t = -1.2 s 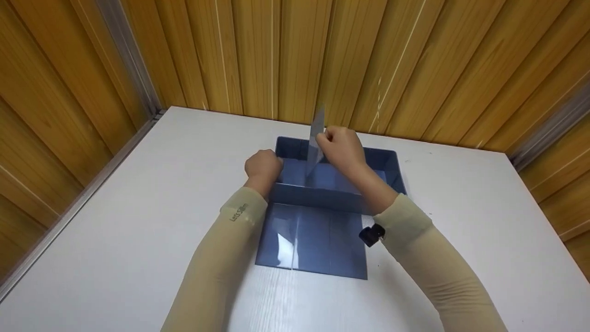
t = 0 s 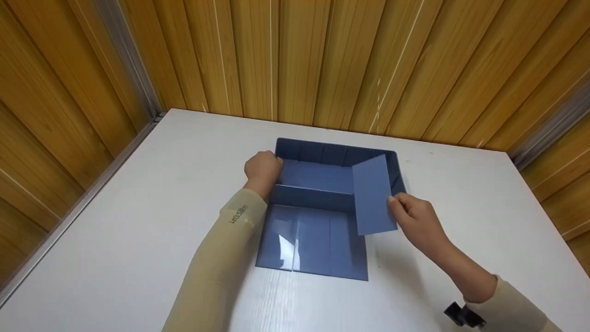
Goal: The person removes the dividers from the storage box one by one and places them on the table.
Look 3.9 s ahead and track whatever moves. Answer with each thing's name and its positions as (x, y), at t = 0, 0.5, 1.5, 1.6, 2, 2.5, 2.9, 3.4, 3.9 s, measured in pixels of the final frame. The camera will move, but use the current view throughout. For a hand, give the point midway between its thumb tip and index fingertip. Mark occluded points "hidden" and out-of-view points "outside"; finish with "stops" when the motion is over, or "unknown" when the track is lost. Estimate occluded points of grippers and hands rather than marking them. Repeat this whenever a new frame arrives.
blue plastic divider: (373, 196) (389, 228) (388, 251) (387, 250) (385, 249) stops
right hand: (398, 212) (415, 246) (412, 265) (412, 265) (413, 266) (411, 266) (407, 267) (404, 266) (403, 263)

